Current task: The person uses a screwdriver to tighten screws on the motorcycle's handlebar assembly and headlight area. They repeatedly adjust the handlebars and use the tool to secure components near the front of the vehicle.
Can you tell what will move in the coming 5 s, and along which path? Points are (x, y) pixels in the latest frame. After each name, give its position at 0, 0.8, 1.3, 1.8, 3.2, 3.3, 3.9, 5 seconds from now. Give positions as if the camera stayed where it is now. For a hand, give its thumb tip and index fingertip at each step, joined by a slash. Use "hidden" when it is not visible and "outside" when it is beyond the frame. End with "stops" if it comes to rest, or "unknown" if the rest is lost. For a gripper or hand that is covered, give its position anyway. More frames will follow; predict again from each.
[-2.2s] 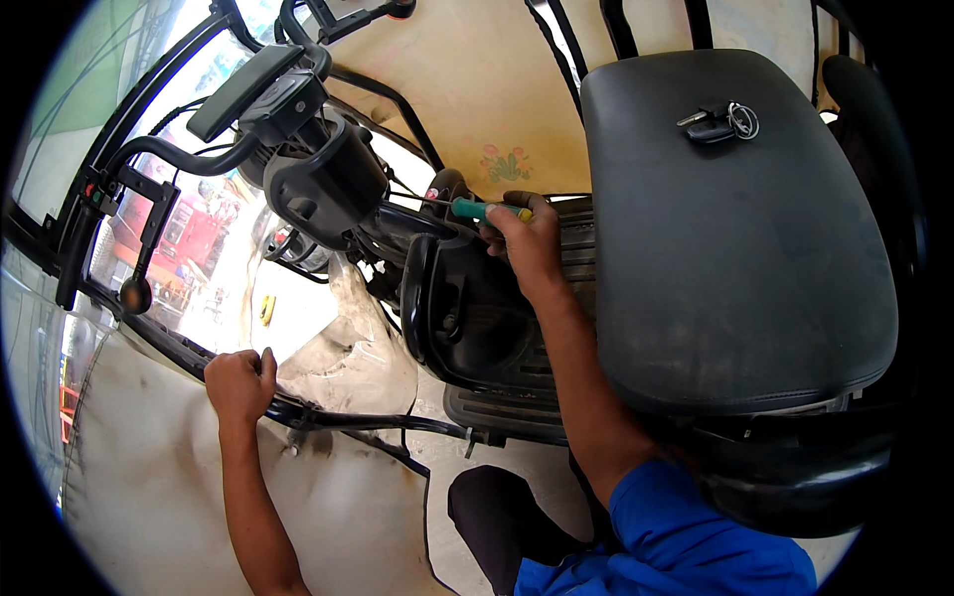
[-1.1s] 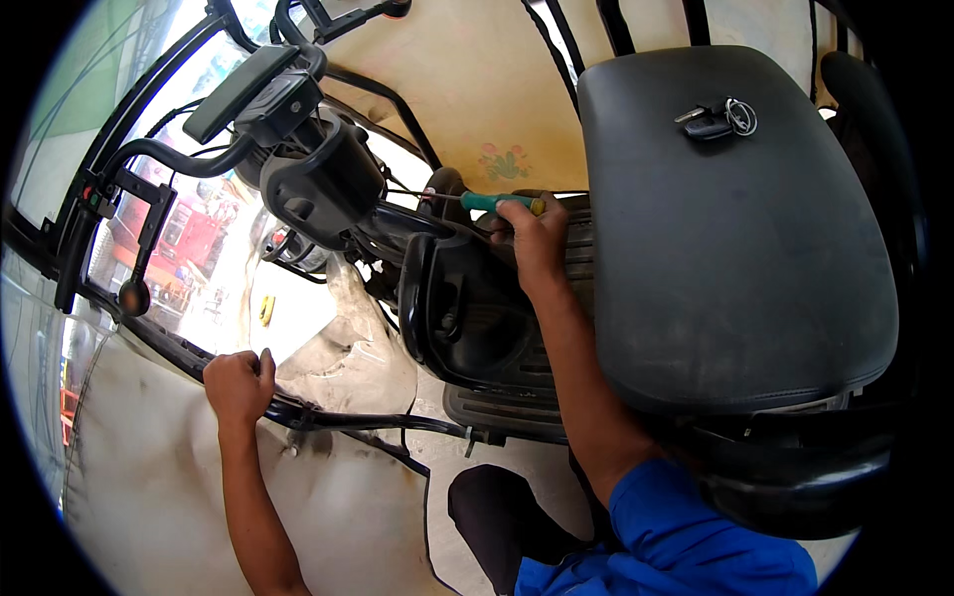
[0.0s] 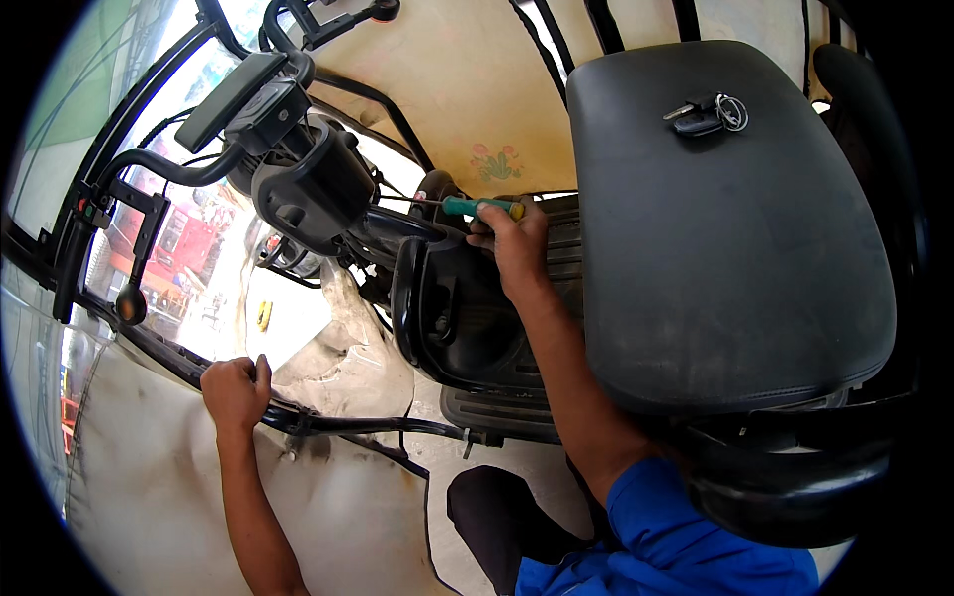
right hand: (485, 204)/(491, 199) (480, 213)/(481, 216) (487, 197)/(486, 199) stops

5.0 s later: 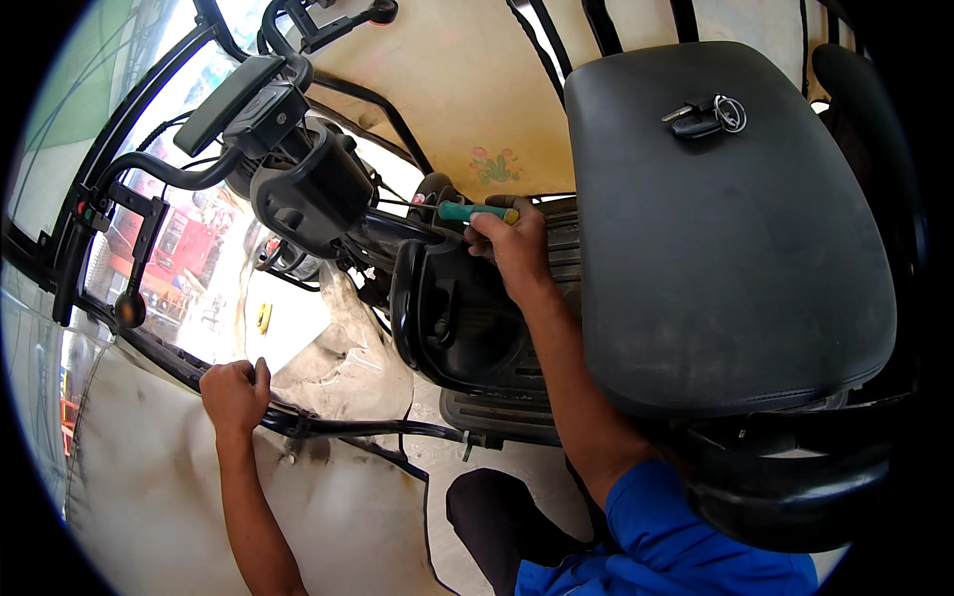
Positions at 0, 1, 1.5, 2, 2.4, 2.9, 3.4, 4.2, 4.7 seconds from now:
left hand: (260, 361)/(248, 384) (259, 360)/(247, 385) (260, 361)/(248, 385) (260, 361)/(248, 385) (260, 361)/(248, 384) (260, 363)/(250, 384) (232, 341)/(222, 356) (68, 280)/(63, 278) (50, 318)/(50, 325)
right hand: (479, 207)/(481, 207) (492, 207)/(496, 198) (480, 212)/(484, 202) (472, 226)/(477, 211) (474, 214)/(477, 206) (473, 217)/(480, 210) (485, 203)/(481, 215) (495, 203)/(488, 211) (487, 197)/(498, 196)

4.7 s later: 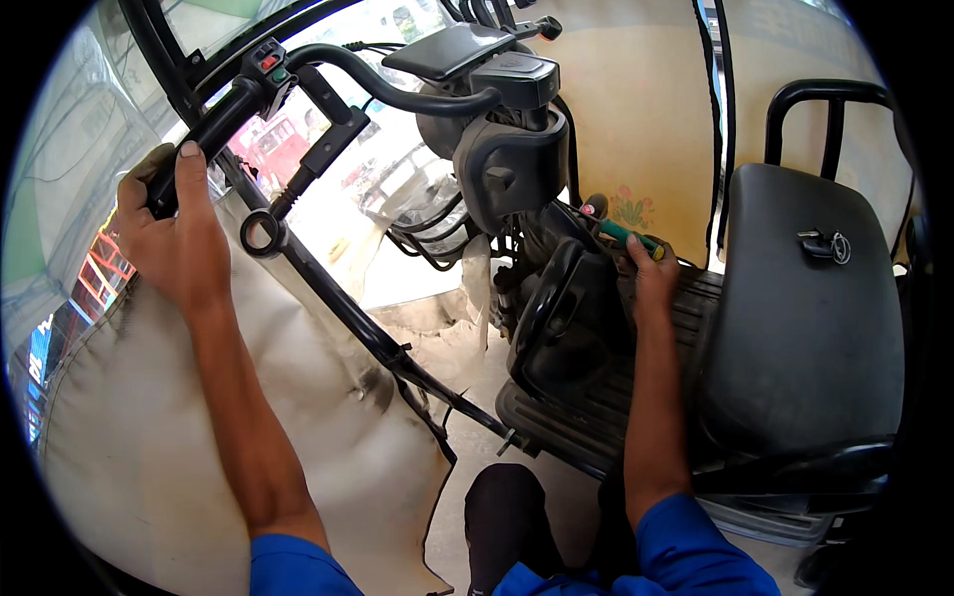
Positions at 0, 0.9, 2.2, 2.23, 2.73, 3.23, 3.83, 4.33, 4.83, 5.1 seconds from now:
green-handled screwdriver: (610, 228) (613, 210) (638, 209) (638, 211) (667, 214) stops
left hand: (185, 145)/(175, 152) (166, 173)/(157, 176) (288, 274)/(210, 287) (322, 271)/(261, 278) (422, 177)/(408, 169) (477, 115)/(430, 113) (470, 104)/(430, 107) (468, 105)/(433, 109) (471, 105)/(427, 123) (471, 106)/(427, 125)
right hand: (636, 232)/(640, 235) (649, 209)/(650, 205) (664, 225)/(676, 215) (666, 227)/(676, 218) (693, 240)/(681, 235) stops

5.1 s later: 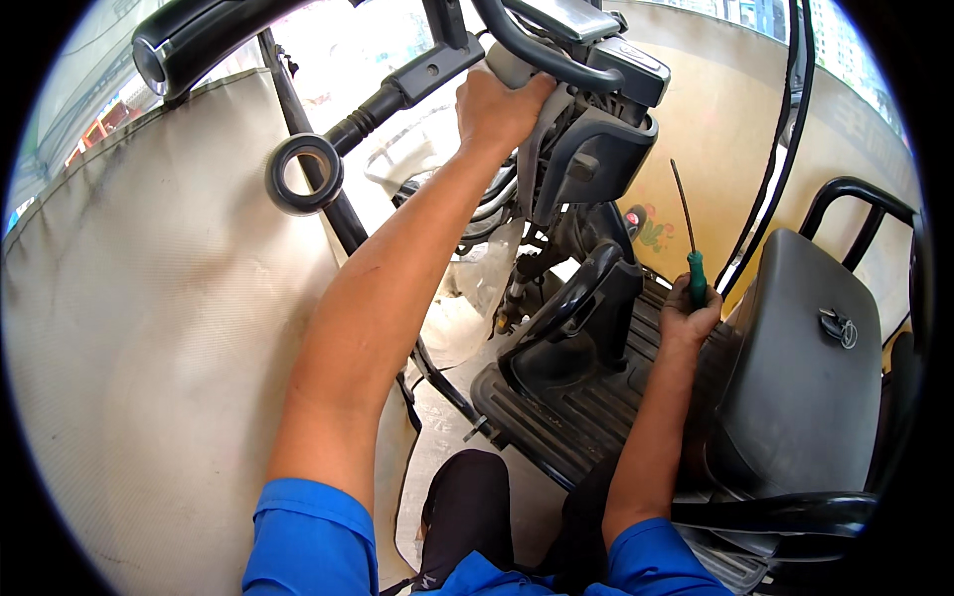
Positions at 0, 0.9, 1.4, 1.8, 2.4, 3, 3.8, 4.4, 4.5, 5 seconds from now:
green-handled screwdriver: (695, 256) (697, 269) (692, 270) (688, 270) (682, 272) (682, 272) (674, 278) (655, 376) (643, 380) (614, 387)
black handlebar assembly with headlight: (605, 77) (604, 79) (605, 80) (602, 77) (609, 78) (605, 78) (566, 70) stops
left hand: (568, 78)/(505, 81) (551, 82)/(509, 86) (547, 95)/(473, 58) (542, 141)/(547, 117) (565, 170)/(561, 142) (540, 182)/(548, 151) (502, 206)/(487, 211) (514, 229)/(496, 232) (521, 233)/(506, 238) (523, 254)/(528, 256)
right hand: (708, 285)/(699, 276) (703, 282)/(694, 270) (699, 280)/(690, 269) (696, 280)/(687, 270) (695, 280)/(685, 271) (694, 279)/(684, 270) (687, 274)/(675, 269) (659, 330)/(645, 329) (647, 335)/(634, 336) (616, 342)/(608, 345)

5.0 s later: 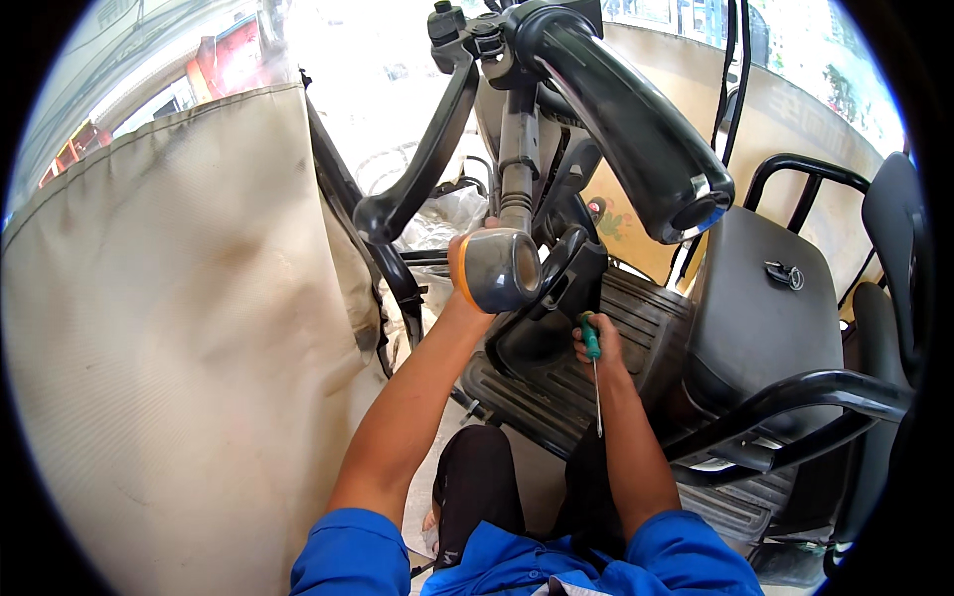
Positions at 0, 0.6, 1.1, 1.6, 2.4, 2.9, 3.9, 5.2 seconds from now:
green-handled screwdriver: (593, 356) (585, 362) (582, 365) (579, 369) (573, 370) (572, 372) (569, 372) (562, 370)
black handlebar assembly with headlight: (563, 92) (563, 92) (558, 92) (576, 97) (584, 97) (574, 98) (601, 99) (590, 94)
left hand: (506, 241)/(509, 242) (490, 138)/(480, 137) (497, 82)/(502, 92) (454, 87)/(467, 94) (477, 73)/(498, 85) (460, 66)/(493, 85) (467, 91)/(469, 86) (459, 67)/(477, 70)
right hand: (590, 316)/(583, 320) (582, 321)/(575, 327) (583, 321)/(576, 325) (578, 324)/(569, 326) (576, 322)/(568, 320) stops

